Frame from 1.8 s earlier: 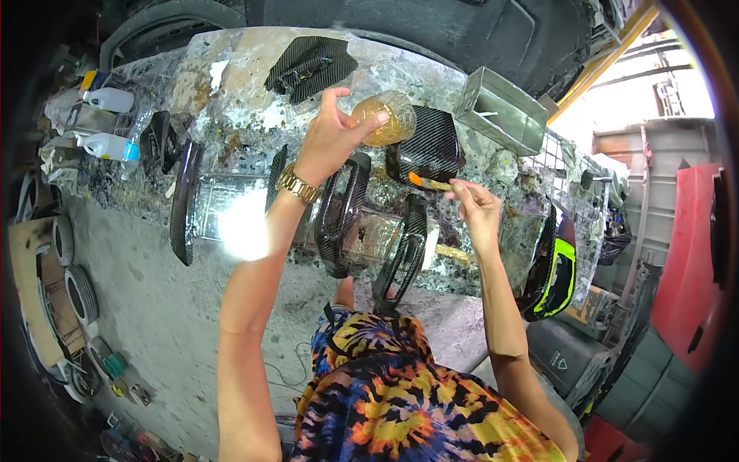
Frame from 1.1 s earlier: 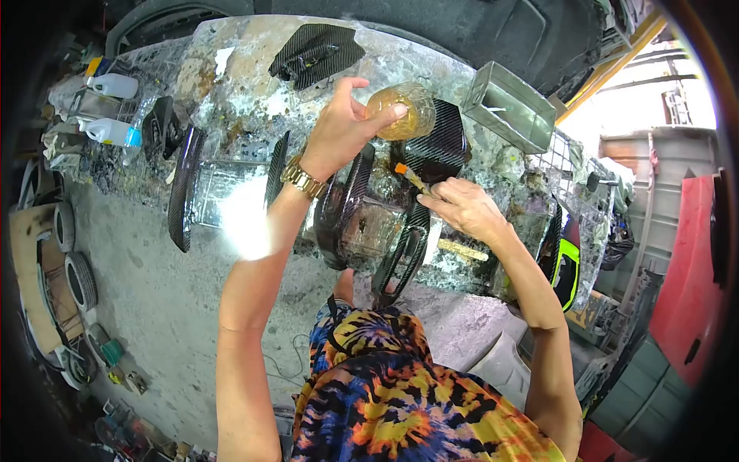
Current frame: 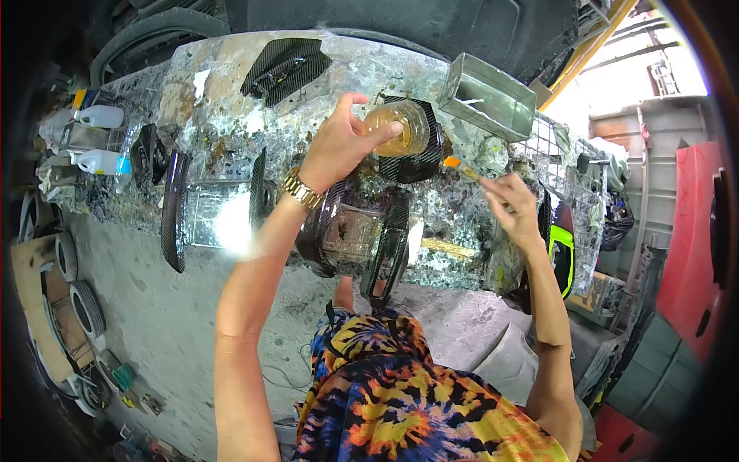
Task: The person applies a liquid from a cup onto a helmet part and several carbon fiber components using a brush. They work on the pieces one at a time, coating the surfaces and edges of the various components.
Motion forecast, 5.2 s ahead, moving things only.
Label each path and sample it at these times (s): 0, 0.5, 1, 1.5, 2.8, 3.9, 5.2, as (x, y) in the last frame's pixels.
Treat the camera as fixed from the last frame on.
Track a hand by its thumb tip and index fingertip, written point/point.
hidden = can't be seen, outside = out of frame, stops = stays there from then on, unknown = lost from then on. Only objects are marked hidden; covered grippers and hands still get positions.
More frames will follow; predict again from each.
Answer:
clear plastic cup of amber resin: (397, 128) (406, 132) (382, 116) (380, 117) (383, 114) (379, 173) (380, 170)
small brush with orange bristles: (468, 172) (468, 167) (452, 188) (456, 161) (453, 178) (441, 207) (428, 189)
left hand: (397, 127)/(362, 104) (403, 132)/(366, 103) (373, 110)/(349, 90) (370, 113)/(341, 93) (370, 110)/(346, 88) (366, 175)/(331, 147) (366, 179)/(337, 147)
right hand: (486, 198)/(479, 182) (497, 177)/(487, 170) (471, 193)/(466, 189) (472, 158)/(465, 160) (470, 180)/(464, 172) (472, 189)/(460, 196) (443, 180)/(437, 183)

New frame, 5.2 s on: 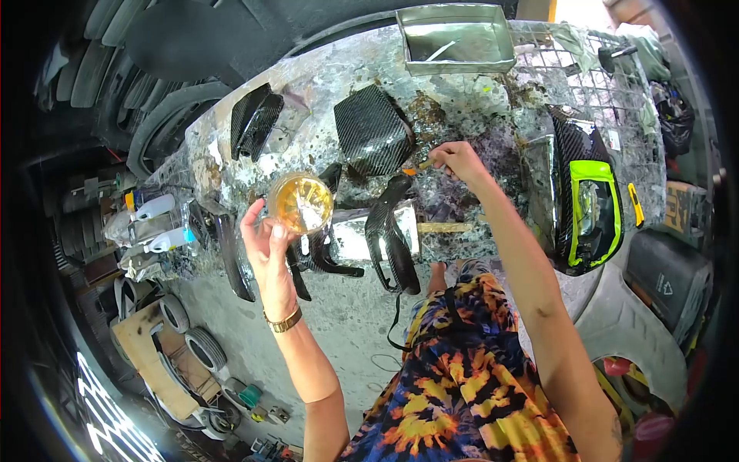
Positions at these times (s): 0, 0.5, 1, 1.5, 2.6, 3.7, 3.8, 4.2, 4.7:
clear plastic cup of amber resin: (301, 203) (318, 193) (334, 192) (299, 260) (399, 327) (415, 296) (413, 293) (413, 297) (403, 291)
small brush with orange bristles: (421, 166) (421, 179) (342, 182) (394, 224) (418, 274) (423, 291) (425, 292) (421, 311) (417, 303)
left hand: (278, 224)/(265, 202) (296, 208)/(278, 189) (325, 205)/(290, 189) (290, 280)/(266, 262) (390, 338)/(379, 326) (408, 306)/(397, 299) (406, 301)/(395, 295) (407, 307)/(395, 298) (397, 299)/(387, 290)
right hand: (433, 152)/(430, 156) (432, 168)/(432, 174) (351, 167)/(355, 162) (423, 230)/(415, 222) (434, 299)/(432, 289) (441, 305)/(437, 301) (440, 310)/(436, 306) (427, 313)/(424, 307) (431, 320)/(427, 315)

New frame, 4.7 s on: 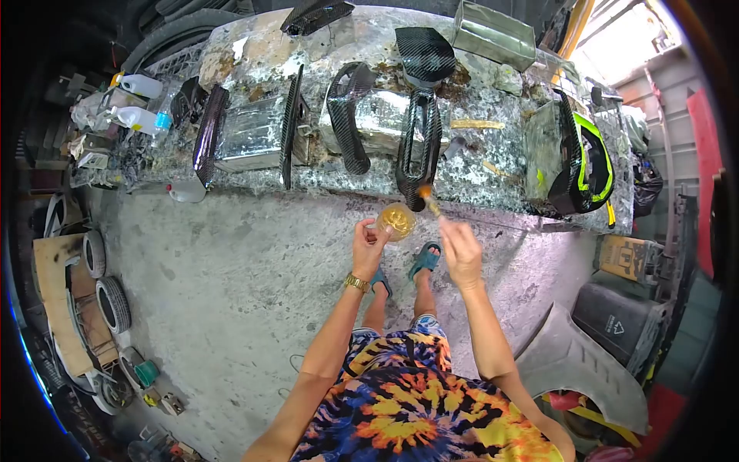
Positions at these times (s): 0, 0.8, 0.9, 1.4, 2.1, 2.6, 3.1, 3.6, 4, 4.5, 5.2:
clear plastic cup of amber resin: (395, 222) (388, 222) (388, 222) (380, 228) (388, 227) (397, 222) (395, 224) (383, 222) (380, 217) (367, 213) (366, 214)
small brush with orange bristles: (433, 204) (447, 202) (421, 223) (426, 165) (403, 215) (424, 220) (412, 206) (384, 193) (382, 136) (376, 199) (381, 152)
left hand: (387, 229)/(373, 220) (385, 233)/(365, 223) (387, 233)/(366, 221) (378, 236)/(357, 225) (386, 236)/(365, 223) (397, 228)/(375, 218) (397, 230)/(376, 220) (386, 229)/(363, 219) (381, 225)/(359, 214) (370, 225)/(345, 207) (368, 223)/(345, 208)
right hand: (444, 233)/(443, 221) (465, 218)/(463, 209) (445, 230)/(445, 220) (448, 166)/(447, 162) (419, 216)/(419, 214) (436, 246)/(433, 239) (428, 219)/(427, 211) (386, 176)/(399, 177) (393, 152)/(397, 146) (383, 188)/(392, 188) (403, 187)/(389, 178)

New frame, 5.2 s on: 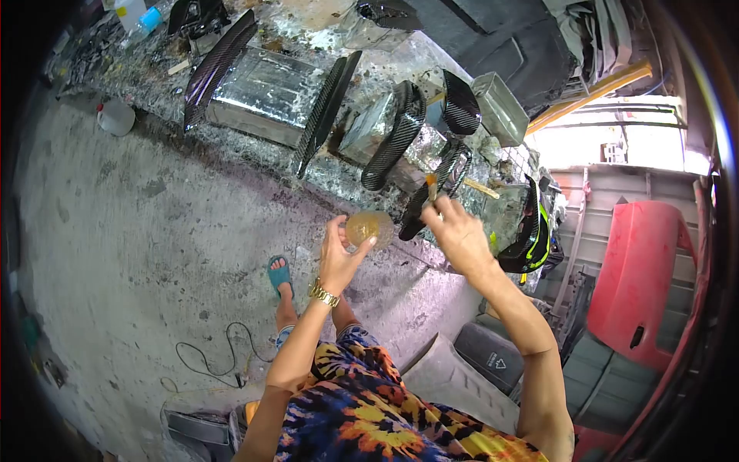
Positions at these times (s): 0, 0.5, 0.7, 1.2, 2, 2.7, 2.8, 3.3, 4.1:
clear plastic cup of amber resin: (369, 231) (369, 228) (385, 228) (401, 225) (384, 218) (450, 180) (447, 180) (421, 182) (415, 198)
small brush with orange bristles: (433, 188) (448, 172) (421, 232) (480, 153) (456, 139) (482, 167) (499, 151) (453, 115) hidden
left hand: (373, 241)/(344, 217) (373, 241)/(344, 216) (389, 242)/(356, 212) (399, 238)/(366, 212) (383, 233)/(353, 202) (448, 192)/(417, 155) (446, 194)/(412, 158) (422, 202)/(379, 166) (417, 220)/(383, 184)
right hand: (440, 226)/(433, 214) (459, 165)/(465, 171) (439, 239)/(439, 233) (498, 134)/(493, 144) (460, 114)/(467, 123) (500, 158)/(493, 162) (515, 135)/(509, 144) (448, 105)/(454, 109) (442, 124)/(442, 125)

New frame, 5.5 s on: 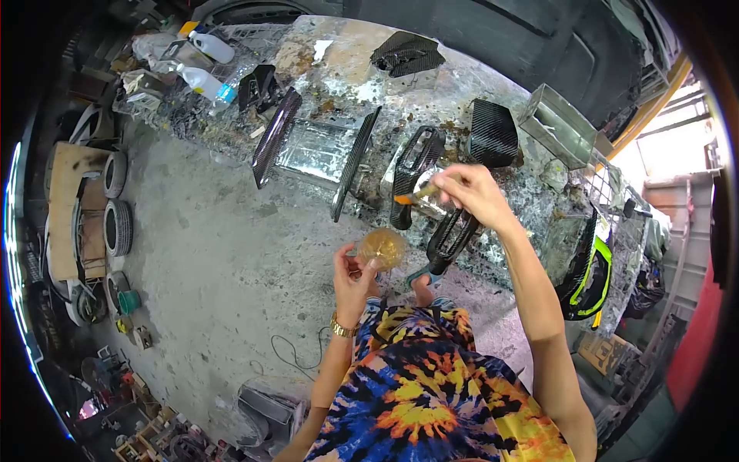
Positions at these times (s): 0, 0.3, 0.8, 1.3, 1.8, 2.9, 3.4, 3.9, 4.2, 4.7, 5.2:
clear plastic cup of amber resin: (382, 249) (379, 259) (343, 269) (269, 263) (193, 211) (243, 176) (182, 178) (190, 138) (191, 139) (166, 142) (279, 205)
small brush with orange bristles: (418, 194) (421, 181) (336, 281) (283, 264) (201, 214) (238, 185) (176, 187) (185, 143) (185, 143) (156, 150) (268, 210)
metal tin with two long carbon fiber strips: (315, 150) (315, 150) (315, 150) (315, 150) (315, 150) (297, 148) (231, 145) (229, 121) (236, 126) stops
left hand: (377, 261)/(356, 245) (370, 269)/(355, 256) (333, 277)/(323, 257) (257, 272)/(252, 258) (184, 216)/(185, 202) (230, 160)/(259, 151) (172, 169)/(199, 153) (180, 126)/(203, 119) (180, 128)/(204, 118) (147, 133)/(182, 109) (266, 185)/(311, 170)
right hand: (442, 178)/(438, 185) (438, 208)/(439, 194) (354, 301)/(348, 290) (284, 234)/(286, 224) (268, 139)/(292, 123) (335, 155)/(340, 169) (257, 153)/(266, 160) (248, 125)/(251, 138) (261, 130)/(282, 136) (277, 166)/(289, 170) (506, 250)/(500, 248)

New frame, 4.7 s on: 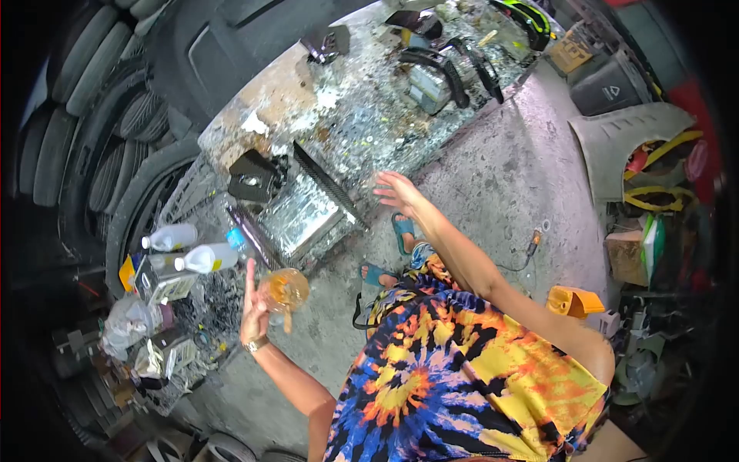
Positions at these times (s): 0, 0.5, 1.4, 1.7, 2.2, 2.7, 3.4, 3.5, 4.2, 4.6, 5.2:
clear plastic cup of amber resin: (284, 290) (438, 159) (442, 143) (416, 174) (416, 178) (415, 180) (422, 177) (422, 177) (431, 172) (430, 174) (422, 176)
small brush with orange bristles: (286, 310) (438, 171) (441, 153) (415, 186) (417, 189) (436, 172) (437, 135) (415, 98) (359, 85) (387, 88) (397, 81)
metal tin with two carbon fiber vent frames: (455, 76) (455, 76) (447, 86) (415, 107) (411, 111) (416, 108) stops
left hand: (263, 304)/(249, 260) (426, 150)/(411, 130) (431, 134)/(415, 126) (403, 169)/(386, 157) (403, 172)/(385, 159) (408, 181)/(392, 166) (415, 184)/(384, 168) (413, 181)/(383, 164) (424, 176)/(395, 159) (421, 176)/(398, 155) (411, 179)/(395, 159)
right hand: (381, 172)/(379, 176) (502, 51)/(497, 57) (478, 52)/(475, 58) (447, 70)/(443, 78) (440, 75)/(436, 78) (459, 193)/(447, 174) (453, 116)/(446, 119) (432, 84)/(426, 87) (354, 73)/(356, 75) (395, 77)/(393, 79) (418, 72)/(414, 73)

